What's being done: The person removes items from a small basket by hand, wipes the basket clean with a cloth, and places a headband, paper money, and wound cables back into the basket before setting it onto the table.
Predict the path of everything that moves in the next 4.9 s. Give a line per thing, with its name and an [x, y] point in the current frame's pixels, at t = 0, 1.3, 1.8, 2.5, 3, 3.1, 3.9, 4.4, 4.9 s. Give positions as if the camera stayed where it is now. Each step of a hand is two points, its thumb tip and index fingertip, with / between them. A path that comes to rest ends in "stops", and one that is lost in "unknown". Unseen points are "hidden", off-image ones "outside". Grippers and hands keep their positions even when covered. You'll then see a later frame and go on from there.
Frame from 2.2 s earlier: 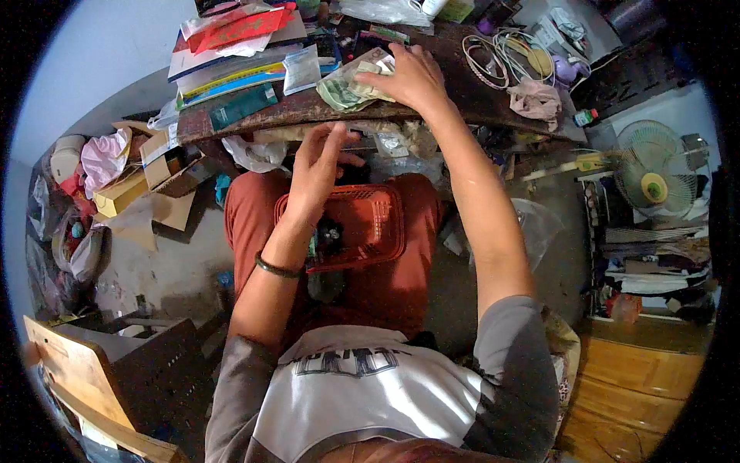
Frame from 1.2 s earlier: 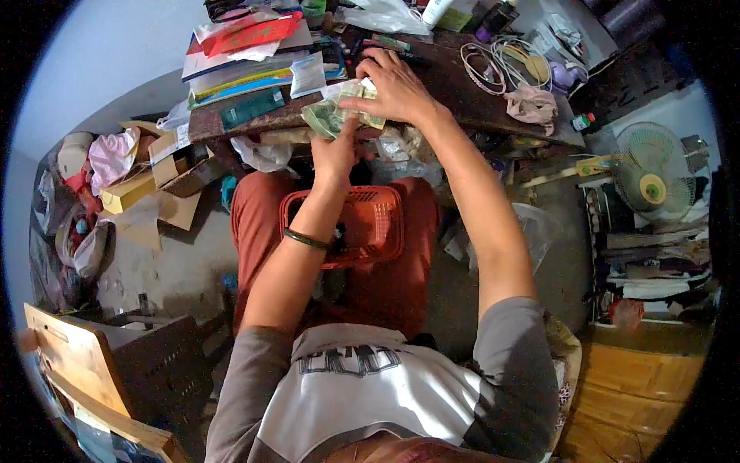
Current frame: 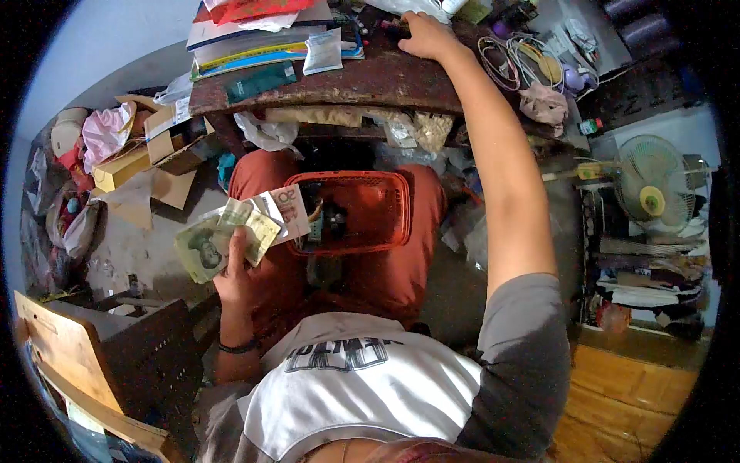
stack of paper banknotes: [243, 231] [247, 236] [250, 234] [268, 238] [281, 238] [296, 237] [307, 243] [265, 236] [251, 233]
thick black marker: [395, 28] [400, 211] [370, 191] [360, 212] [360, 212] [360, 212] [360, 212] [360, 212] hidden
black pen with pink tip: hidden hidden hidden hidden [374, 25] [374, 25] [445, 26] [427, 93] [368, 188]
left hand: [243, 240]/[231, 230] [245, 243]/[238, 233] [249, 243]/[241, 233] [270, 249]/[253, 231] [282, 249]/[273, 235] [301, 244]/[292, 228] [312, 250]/[302, 232] [266, 252]/[254, 237] [263, 248]/[235, 228]
right hand: [403, 42]/[407, 17] [381, 198]/[378, 194] [369, 203]/[377, 195] [350, 72]/[356, 57] [393, 34]/[390, 26] [391, 24]/[385, 15] [452, 25]/[443, 24] [429, 121]/[416, 130] [362, 209]/[358, 204]

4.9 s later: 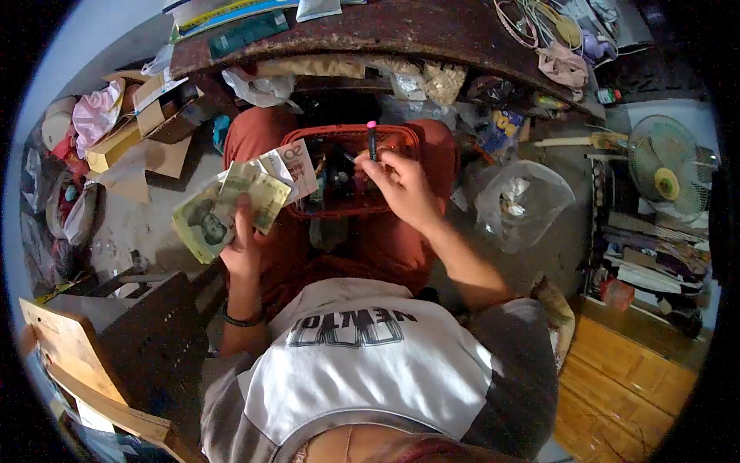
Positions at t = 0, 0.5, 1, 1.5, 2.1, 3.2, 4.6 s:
stack of paper banknotes: [244, 198] [264, 190] [350, 193] [349, 166] [348, 156] outside outside
black pen with pink tip: [372, 144] [358, 169] hidden hidden hidden hidden hidden
pink headband: [516, 22] [516, 22] [516, 22] [516, 22] [516, 22] [520, 0] [364, 160]
left hand: [258, 214]/[226, 194] [273, 208]/[256, 185] [350, 204]/[350, 177] [300, 169]/[303, 167] [303, 167]/[298, 160] [284, 171]/[280, 166] [292, 205]/[287, 202]
right hand: [365, 167]/[361, 161] [360, 167]/[359, 155] [362, 191]/[364, 168] [387, 159]/[379, 146] [375, 162]/[372, 145] [525, 9]/[522, 13] [376, 198]/[371, 194]

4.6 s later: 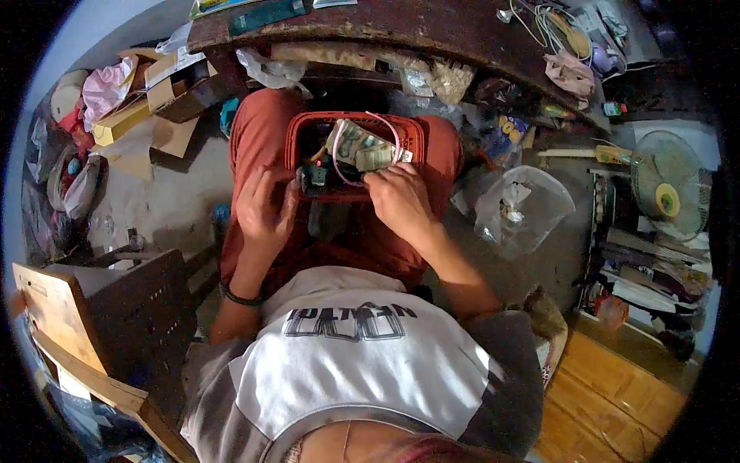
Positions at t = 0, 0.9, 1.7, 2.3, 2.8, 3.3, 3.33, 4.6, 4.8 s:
pink headband: [368, 147] outside stops
red plastic basket: [356, 156] [383, 160] outside outside outside stops
pink cloth: [570, 75] [570, 75] [570, 75] [570, 75] [570, 75] [571, 74] [571, 74] [572, 72] [584, 63]
left hand: [292, 183]/[288, 179] [295, 179]/[278, 154] [197, 36]/[204, 32] [232, 60]/[237, 64] [281, 69]/[285, 73] [365, 103]/[369, 102] [368, 103]/[372, 101] [520, 9]/outside [524, 46]/[520, 37]
right hand: [376, 186]/[372, 181] [442, 131]/[433, 114] outside outside outside [567, 68]/[586, 61] [565, 68]/[585, 61] [567, 74]/[579, 71] [582, 60]/[595, 58]

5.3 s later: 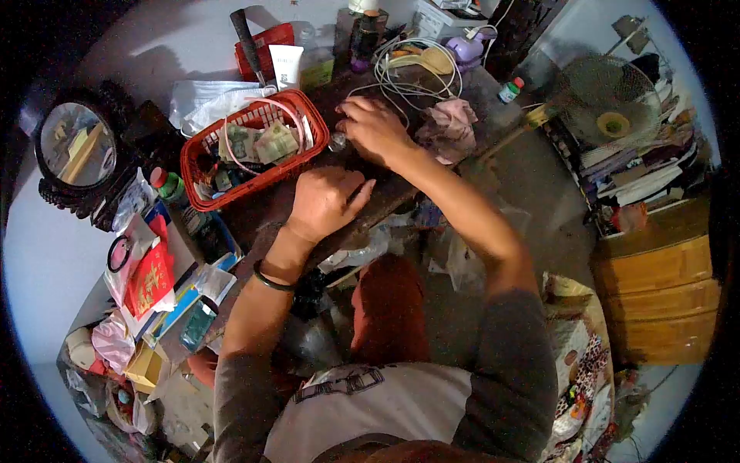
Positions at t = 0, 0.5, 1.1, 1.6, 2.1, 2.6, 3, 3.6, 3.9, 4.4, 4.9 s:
bundle of white cables: [415, 74] [415, 74] [415, 74] [390, 84] [380, 82] [498, 34] [508, 138] [364, 247] [298, 279] [315, 306] [302, 304]
small shiny clear object: [338, 141] [359, 103] hidden hidden hidden hidden hidden hidden hidden hidden hidden
left hand: [370, 184]/[355, 187] [372, 193]/[355, 195] [378, 197]/[361, 195] [376, 199]/[362, 195] [375, 199]/[363, 195] [383, 204]/[366, 197] [428, 268]/[397, 169] [406, 324]/[368, 260] [324, 292]/[336, 286] [333, 343]/[351, 340] [314, 317]/[322, 330]
right hand: [351, 132]/[345, 123] [353, 72]/[351, 81] [439, 79]/[463, 66] [390, 104]/[410, 72] [392, 108]/[395, 98] [467, 20]/[462, 19] [501, 68]/[482, 69] [375, 314]/[363, 293] [354, 346]/[344, 321] [348, 366]/[342, 310] [363, 359]/[361, 347]

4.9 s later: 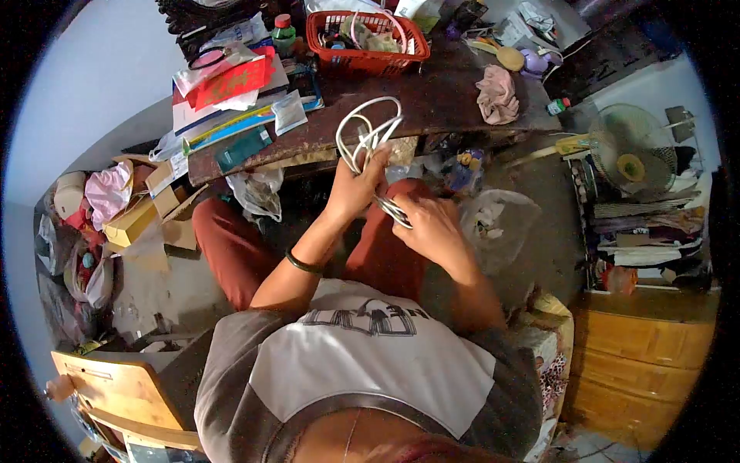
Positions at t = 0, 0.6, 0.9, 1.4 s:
bundle of white cables: [371, 147] [358, 120] [340, 68] [346, 36]
left hand: [385, 151]/[383, 169] [378, 120]/[391, 133] [381, 100]/[364, 79] [329, 131]/[323, 124]
right hand: [398, 222]/[402, 208] [378, 194]/[385, 151] [386, 120]/[376, 87] [377, 46]/[363, 32]

